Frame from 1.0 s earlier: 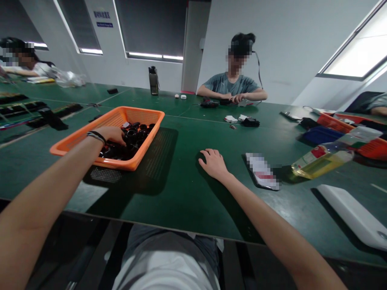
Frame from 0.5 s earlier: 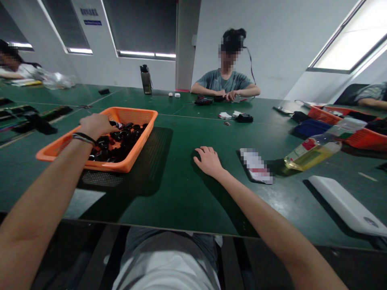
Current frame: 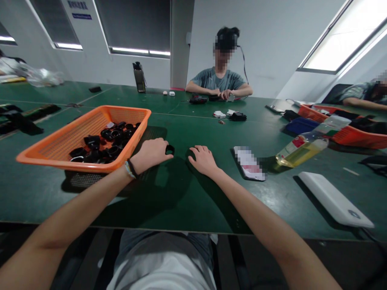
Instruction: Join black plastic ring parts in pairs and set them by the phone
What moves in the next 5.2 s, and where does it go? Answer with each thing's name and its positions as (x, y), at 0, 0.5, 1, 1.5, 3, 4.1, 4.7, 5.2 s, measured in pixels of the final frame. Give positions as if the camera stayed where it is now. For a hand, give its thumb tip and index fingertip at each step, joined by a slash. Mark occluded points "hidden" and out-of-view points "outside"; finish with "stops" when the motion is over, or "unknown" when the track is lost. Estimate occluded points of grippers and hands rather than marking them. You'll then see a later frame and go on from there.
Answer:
black plastic ring part: (170, 150) (169, 156) (176, 150) (168, 154) (170, 153) (179, 153) stops
black plastic ring part: (192, 155) (192, 155) (192, 155) (191, 156) (191, 151) (185, 153) stops
left hand: (174, 154)/(168, 147) (173, 165)/(167, 153) (177, 154)/(181, 143) (192, 163)/(193, 149) (170, 160)/(174, 151) (178, 154)/(181, 149) (179, 153)/(180, 149) (178, 151)/(180, 149)

